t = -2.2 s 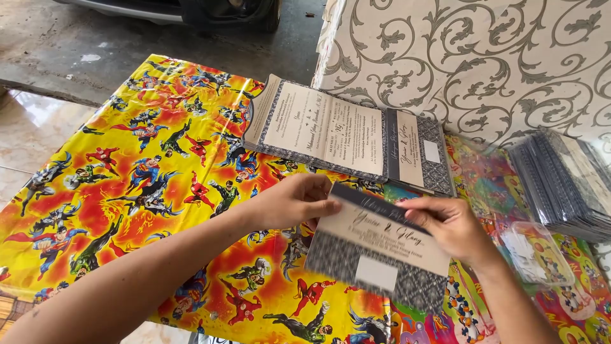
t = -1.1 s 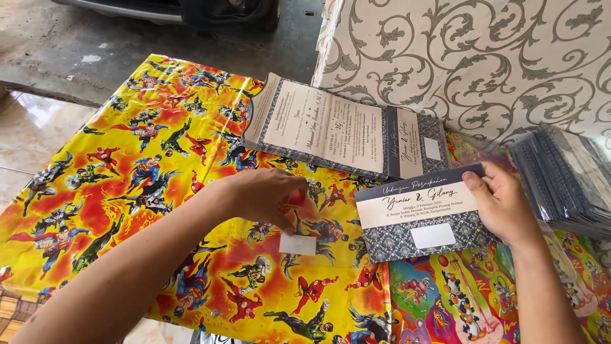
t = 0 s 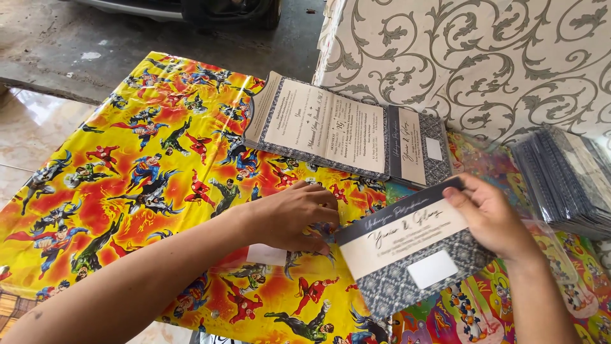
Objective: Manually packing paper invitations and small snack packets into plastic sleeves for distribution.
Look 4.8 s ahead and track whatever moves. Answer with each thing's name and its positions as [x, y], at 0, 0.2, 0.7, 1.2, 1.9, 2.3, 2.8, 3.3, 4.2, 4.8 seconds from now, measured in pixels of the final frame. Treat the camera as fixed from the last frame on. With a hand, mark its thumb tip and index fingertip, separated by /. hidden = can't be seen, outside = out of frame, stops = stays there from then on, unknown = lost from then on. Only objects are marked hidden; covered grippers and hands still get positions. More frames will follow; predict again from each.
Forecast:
folded navy and cream invitation: [415, 248] [410, 246] [412, 247] [409, 238] [405, 227] [403, 227] [399, 221] [396, 221] [399, 204] [390, 207]
clear plastic sleeve with white label: [273, 237] [273, 236] [275, 237] [278, 238] [280, 237] [280, 238] [283, 221] [286, 218] [300, 198] [306, 195]
left hand: [329, 253]/[338, 230] [329, 247]/[332, 236] [330, 239]/[332, 236] [337, 243]/[337, 241] [337, 244]/[337, 241] [337, 243]/[337, 239] [336, 254]/[336, 237] [338, 254]/[349, 204] [348, 246]/[349, 171] [354, 253]/[357, 175]
right hand: [447, 195]/[440, 200] [442, 195]/[450, 175] [444, 195]/[457, 174] [440, 191]/[432, 192] [440, 187]/[433, 188] [438, 187]/[431, 190] [439, 185]/[434, 188] [437, 186]/[430, 187] [458, 179]/[455, 182] [450, 185]/[448, 185]

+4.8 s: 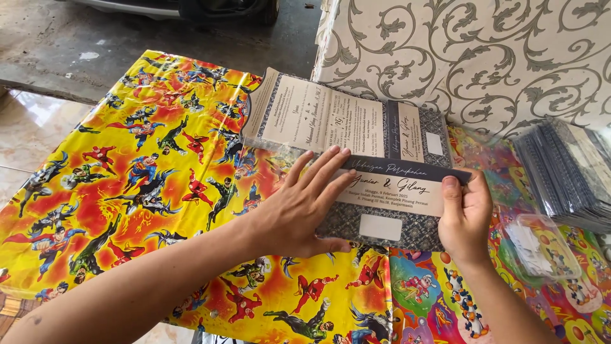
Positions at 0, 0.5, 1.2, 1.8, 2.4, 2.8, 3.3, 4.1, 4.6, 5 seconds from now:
folded navy and cream invitation: [390, 204] [383, 206] [368, 209] [346, 209] [320, 214] [302, 221] [296, 223] [289, 223] [287, 216] [287, 216]
clear plastic sleeve with white label: [304, 193] [316, 196] [318, 200] [318, 202] [315, 212] [304, 221] [301, 223] [294, 223] [293, 216] [293, 216]
left hand: [352, 251]/[355, 172] [349, 247]/[357, 174] [347, 261]/[366, 182] [344, 261]/[363, 181] [350, 269]/[366, 188] [355, 279]/[370, 199] [348, 272]/[367, 209] [346, 262]/[350, 205] [347, 258]/[360, 233] [346, 251]/[355, 235]
right hand: [450, 180]/[448, 181] [445, 185]/[441, 184] [427, 190]/[425, 184] [405, 201]/[392, 192] [390, 209]/[382, 194] [372, 222]/[364, 204] [366, 231]/[361, 213] [527, 210]/[521, 212] [530, 243]/[539, 243] [530, 243]/[542, 238]

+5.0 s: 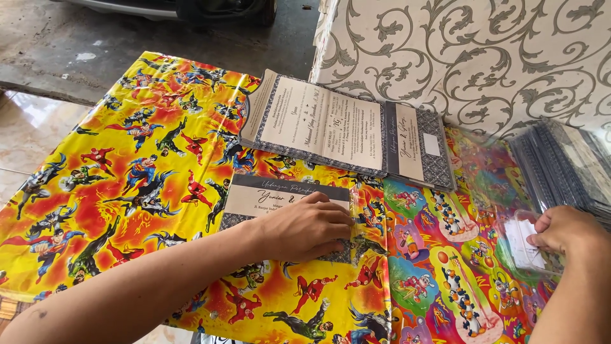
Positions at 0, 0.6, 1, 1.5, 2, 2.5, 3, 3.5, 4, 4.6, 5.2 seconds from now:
folded navy and cream invitation: [286, 217] [286, 217] [286, 217] [286, 217] [286, 217] [286, 217] [286, 217] [286, 217] [297, 225] [299, 220] [298, 217]
clear plastic sleeve with white label: [292, 217] [292, 217] [292, 217] [292, 217] [292, 217] [292, 217] [292, 217] [292, 217] [302, 225] [304, 221] [303, 217]
small white paper card: hidden [528, 234] [530, 234] [527, 236] [530, 236] [545, 243] [560, 234] [433, 205] [367, 221] [365, 235] [359, 235]
left hand: [346, 251]/[354, 235] [347, 248]/[350, 237] [344, 249]/[354, 235] [343, 249]/[347, 237] [343, 249]/[347, 237] [343, 248]/[349, 237] [344, 249]/[350, 237] [344, 249]/[357, 234] [353, 260]/[358, 251] [356, 249]/[357, 241] [359, 242]/[358, 235]
right hand: [526, 242]/[538, 238] [530, 240]/[539, 243] [536, 241]/[544, 240] [523, 236]/[533, 235] [521, 237]/[531, 235] [546, 238]/[551, 237] [549, 230]/[559, 233] [425, 207]/[439, 207] [365, 236]/[365, 222] [365, 249]/[357, 225] [366, 237]/[357, 226]

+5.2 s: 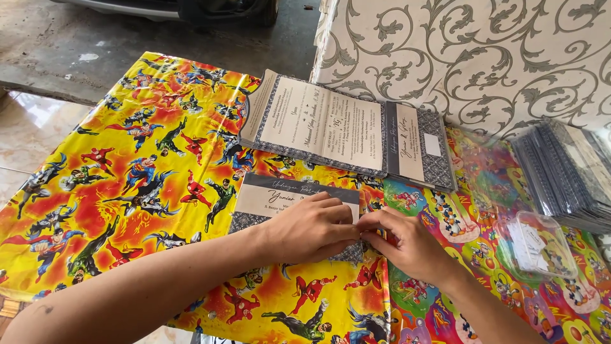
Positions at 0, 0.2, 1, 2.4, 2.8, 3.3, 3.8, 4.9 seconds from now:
folded navy and cream invitation: [296, 218] [295, 217] [297, 217] [295, 218] [295, 218] [298, 222] [343, 204] [416, 143]
clear plastic sleeve with white label: [301, 218] [299, 217] [299, 217] [295, 218] [295, 218] [298, 222] [343, 204] [416, 143]
small white paper card: [357, 235] [354, 235] [344, 235] [340, 236] [341, 236] [344, 245] [367, 248] [399, 165]
left hand: [357, 243]/[356, 235] [353, 240]/[355, 236] [346, 236]/[348, 220] [351, 262]/[339, 204] [350, 263]/[339, 206] [353, 247]/[352, 200] [328, 182]/[314, 140] [332, 188]/[322, 147]
right hand: [364, 238]/[355, 227] [374, 230]/[362, 225] [360, 240]/[355, 225] [361, 243]/[353, 245] [361, 209]/[351, 199] [352, 230]/[353, 197] [405, 208]/[390, 203] [472, 192]/[483, 183]

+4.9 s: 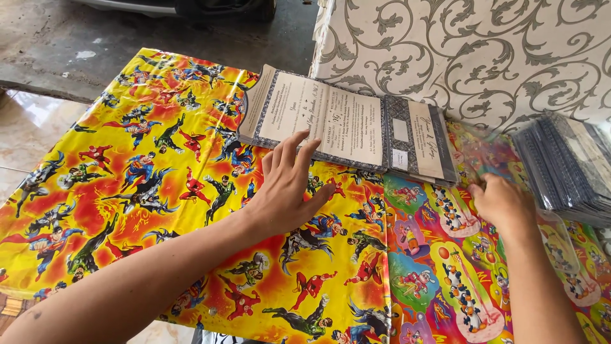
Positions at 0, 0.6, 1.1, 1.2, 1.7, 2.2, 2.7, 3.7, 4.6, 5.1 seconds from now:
clear plastic sleeve: [482, 158] [502, 139] [394, 213] [385, 202] [370, 202] [371, 202] [370, 203] [368, 195] stops
left hand: [332, 184]/[321, 143] [333, 186]/[322, 146] [349, 239]/[350, 214] [346, 221]/[345, 213] [333, 186]/[332, 188] [331, 183]/[324, 185] [334, 191]/[328, 189] [323, 166]/[314, 166] stops
right hand: [473, 187]/[484, 178] [510, 160]/[506, 161] [446, 191]/[436, 192] [439, 176]/[437, 175] [422, 181]/[424, 162] [424, 178]/[434, 158] [413, 197]/[403, 181] [422, 183]/[424, 175] [419, 183]/[424, 185] [422, 182]/[433, 187]

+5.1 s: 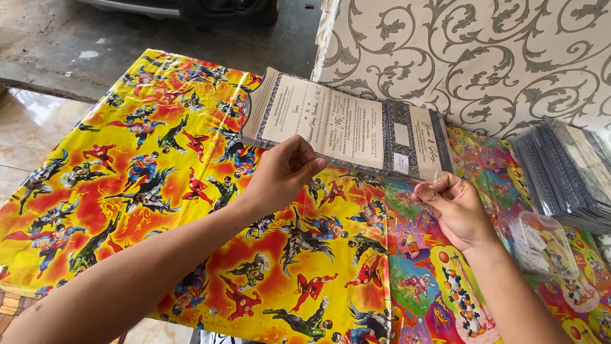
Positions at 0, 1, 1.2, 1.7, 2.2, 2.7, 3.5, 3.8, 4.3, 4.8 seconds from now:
clear plastic sleeve: [367, 198] [362, 192] [357, 190] [354, 194] [372, 192] [378, 189] [375, 190] [370, 191] [365, 194] [362, 199]
left hand: [323, 166]/[315, 165] [313, 152]/[305, 153] [300, 135]/[290, 139] [310, 150]/[304, 151] [324, 174]/[319, 171] [328, 178]/[326, 176] [324, 172]/[321, 170] [315, 170]/[313, 171] [315, 157]/[313, 170] [310, 154]/[309, 164]
right hand: [422, 187]/[433, 192] [424, 181]/[440, 186] [435, 186]/[441, 176] [408, 203]/[398, 195] [429, 181]/[425, 180] [427, 179]/[437, 184] [429, 186]/[454, 194] [428, 193]/[438, 188] [438, 187]/[432, 185] [432, 195]/[426, 196]

